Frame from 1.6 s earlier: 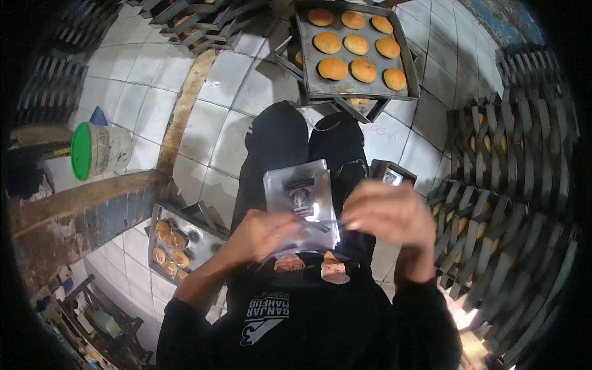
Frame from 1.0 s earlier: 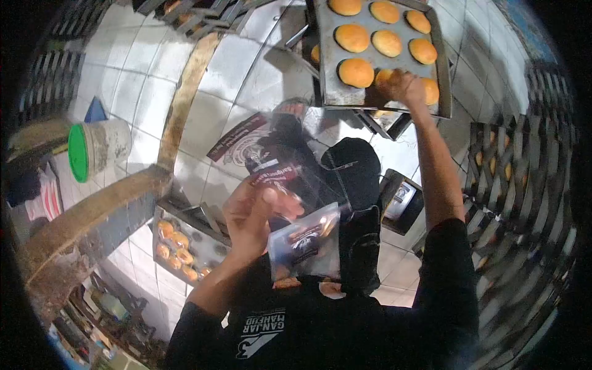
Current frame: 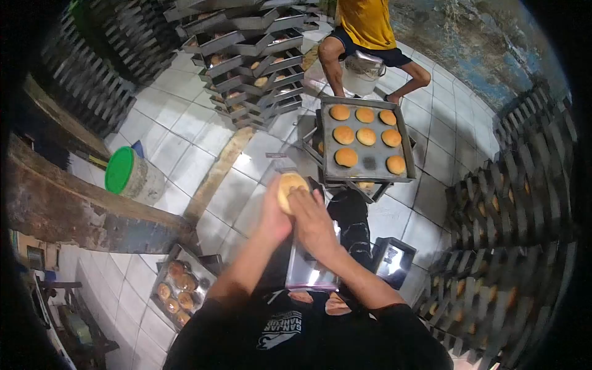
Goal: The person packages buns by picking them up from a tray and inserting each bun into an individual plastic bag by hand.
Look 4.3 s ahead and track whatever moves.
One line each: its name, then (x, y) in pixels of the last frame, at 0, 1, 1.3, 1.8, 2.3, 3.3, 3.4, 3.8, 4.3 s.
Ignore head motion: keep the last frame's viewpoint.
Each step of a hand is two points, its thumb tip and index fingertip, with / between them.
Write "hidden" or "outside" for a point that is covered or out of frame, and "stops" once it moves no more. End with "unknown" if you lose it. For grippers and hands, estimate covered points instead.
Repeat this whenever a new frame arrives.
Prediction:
round golden bun: (292, 191) (296, 208) (311, 204) (304, 216) (369, 160) stops
round golden bun: (396, 165) (396, 165) (396, 165) (396, 165) (396, 165) (393, 160) (391, 161) (345, 192) (286, 202)
clear printed plastic bag: (285, 176) (300, 209) (313, 201) (305, 214) (369, 160) stops
clear printed plastic bag: hidden hidden hidden hidden hidden (316, 150) (317, 148) (302, 159) (281, 181)
left hand: (281, 179)/(298, 176) (275, 184)/(292, 184) (286, 172)/(293, 176) (277, 211)/(280, 217) (306, 242)/(311, 223) (300, 175)/(304, 183) (300, 172)/(304, 181) (301, 162)/(305, 166) (275, 186)/(290, 183)
right hand: (299, 218)/(291, 197) (306, 207)/(310, 197) (316, 178)/(318, 182) (319, 223)/(320, 230) (363, 195)/(375, 184) (389, 159)/(401, 163) (386, 163)/(396, 163) (343, 205)/(355, 183) (290, 226)/(286, 204)

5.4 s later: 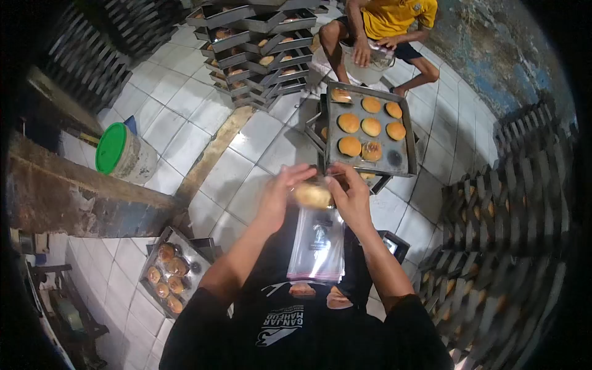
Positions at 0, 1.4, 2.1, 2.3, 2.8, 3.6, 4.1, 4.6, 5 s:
round golden bun: (312, 195) (311, 192) (311, 181) (309, 200) (396, 160) stops
round golden bun: (350, 146) (350, 146) (350, 146) (350, 146) (350, 146) (350, 146) (371, 160) (326, 191) (301, 182)
clear printed plastic bag: (312, 195) (313, 185) (308, 182) (309, 199) (396, 160) stops
clear printed plastic bag: hidden hidden hidden hidden hidden (302, 168) (307, 145) (311, 157) (296, 164)
left hand: (294, 171)/(304, 166) (301, 149)/(304, 160) (282, 183)/(286, 192) (287, 190)/(291, 198) (302, 242)/(310, 229) (302, 181)/(309, 184) (297, 168)/(305, 171) (307, 157)/(327, 160) (286, 170)/(305, 165)
right hand: (332, 179)/(335, 168) (407, 173)/(391, 168) (338, 185)/(340, 201) (334, 211)/(332, 209) (365, 214)/(371, 198) (343, 146)/(347, 142) (375, 164)/(379, 149) (342, 205)/(341, 189) (308, 206)/(305, 188)

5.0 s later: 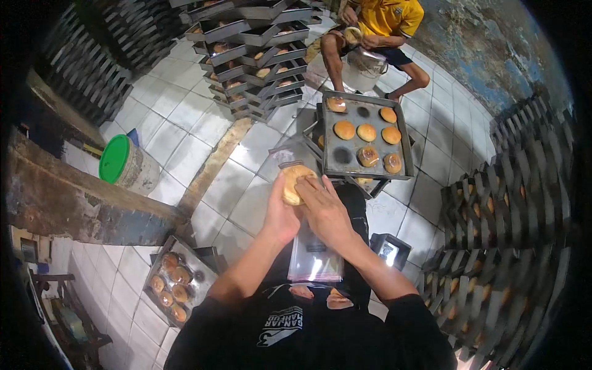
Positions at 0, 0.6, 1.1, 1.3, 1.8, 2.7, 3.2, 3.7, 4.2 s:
round golden bun: (297, 184) (291, 159) (274, 162) (297, 170) (307, 196) (309, 192) (311, 209) (320, 200) (345, 157)
clear printed plastic bag: (291, 166) (292, 163) (277, 170) (297, 176) (305, 201) (311, 188) (310, 201) (320, 199) (345, 157)
left hand: (282, 173)/(300, 167) (267, 153)/(291, 146) (248, 156)/(275, 148) (274, 159)/(298, 156) (292, 177)/(293, 165) (293, 166)/(301, 170) (282, 163)/(291, 175) (292, 190)/(297, 193) (302, 249)/(313, 241)
right hand: (304, 205)/(300, 188) (316, 190)/(313, 180) (306, 232)/(313, 225) (296, 220)/(305, 219) (324, 181)/(323, 180) (334, 173)/(335, 179) (329, 171)/(337, 176) (328, 205)/(330, 195) (336, 244)/(336, 220)

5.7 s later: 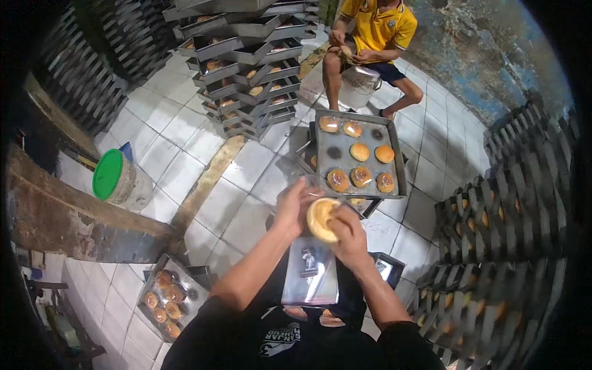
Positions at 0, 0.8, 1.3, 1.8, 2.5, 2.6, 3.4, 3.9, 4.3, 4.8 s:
round golden bun: (323, 219) (296, 184) (291, 182) (290, 207) (297, 204) (295, 220) (331, 142) stops
clear printed plastic bag: (303, 183) (288, 174) (291, 178) (291, 207) (297, 203) (297, 219) (331, 142) stops
clear printed plastic bag: hidden hidden hidden hidden hidden hidden hidden hidden (312, 265) (329, 251)
left hand: (304, 180)/(310, 184) (277, 184)/(295, 173) (283, 183)/(299, 179) (258, 193)/(283, 190) (266, 204)/(268, 213) (269, 219)/(272, 227) (345, 264)/(356, 233) (267, 267)/(266, 247) (295, 275)/(307, 262) (295, 269)/(297, 251)
right hand: (326, 229)/(333, 213) (307, 215)/(297, 192) (303, 210)/(299, 195) (300, 241)/(306, 228) (320, 205)/(323, 219) (314, 225)/(316, 237) (337, 226)/(345, 210) (385, 246)/(379, 241) (339, 277)/(341, 253) (349, 231)/(343, 225)

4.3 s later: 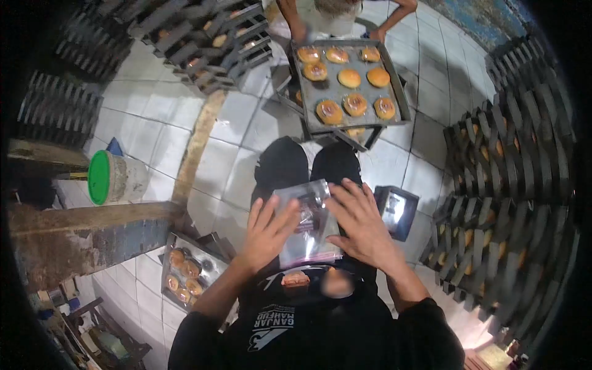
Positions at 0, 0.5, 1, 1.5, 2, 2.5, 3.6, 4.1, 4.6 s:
round golden bun: (349, 79) (349, 79) (349, 79) (335, 68) (302, 159) (283, 163) (263, 120) (250, 133) (261, 155)
clear printed plastic bag: (305, 217) (325, 196) (275, 150) (263, 128) (275, 112) (272, 125) (266, 123) (260, 138) (267, 155)
left hand: (288, 231)/(297, 215) (289, 223)/(286, 202) (258, 150)/(265, 152) (256, 135)/(265, 137) (268, 116)/(276, 119) (247, 138)/(271, 133) (226, 125)/(260, 107) (220, 131)/(251, 118) (232, 145)/(254, 137)
right hand: (338, 229)/(333, 200) (344, 170)/(335, 164) (357, 80)/(356, 87) (333, 70)/(339, 66) (316, 167)/(318, 143) (301, 177)/(286, 164) (272, 184)/(271, 178) (263, 184)/(279, 183) (286, 183)/(291, 168)

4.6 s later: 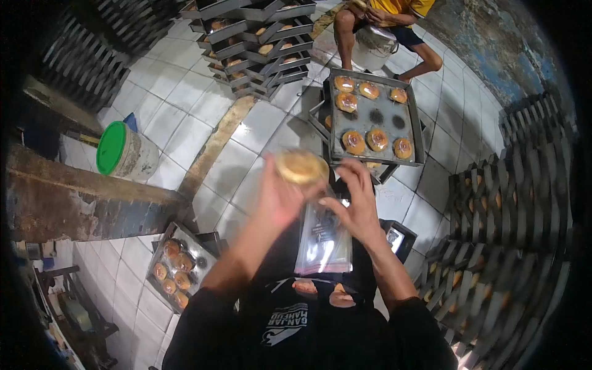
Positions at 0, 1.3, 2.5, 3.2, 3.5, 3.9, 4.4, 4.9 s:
round golden bun: (302, 168) (383, 115) hidden hidden hidden hidden hidden hidden
round golden bun: hidden hidden (374, 155) (369, 140) (281, 198) (212, 283) hidden hidden
clear printed plastic bag: (302, 170) (383, 115) hidden hidden hidden hidden hidden hidden
clear printed plastic bag: hidden hidden (298, 139) (295, 126) (264, 162) (189, 282) (237, 162) (308, 133)
left hand: (277, 152)/(299, 151) (309, 193)/(306, 186) (304, 165)/(309, 167) (300, 153)/(314, 150) (260, 187)/(275, 184) (198, 287)/(203, 281) (231, 170)/(242, 170) (311, 143)/(316, 155)
right hand: (326, 199)/(334, 187) (381, 141)/(396, 127) (381, 173)/(384, 172) (378, 142)/(375, 136) (313, 189)/(310, 163) (324, 189)/(322, 172) (397, 163)/(395, 164) (356, 138)/(360, 144)

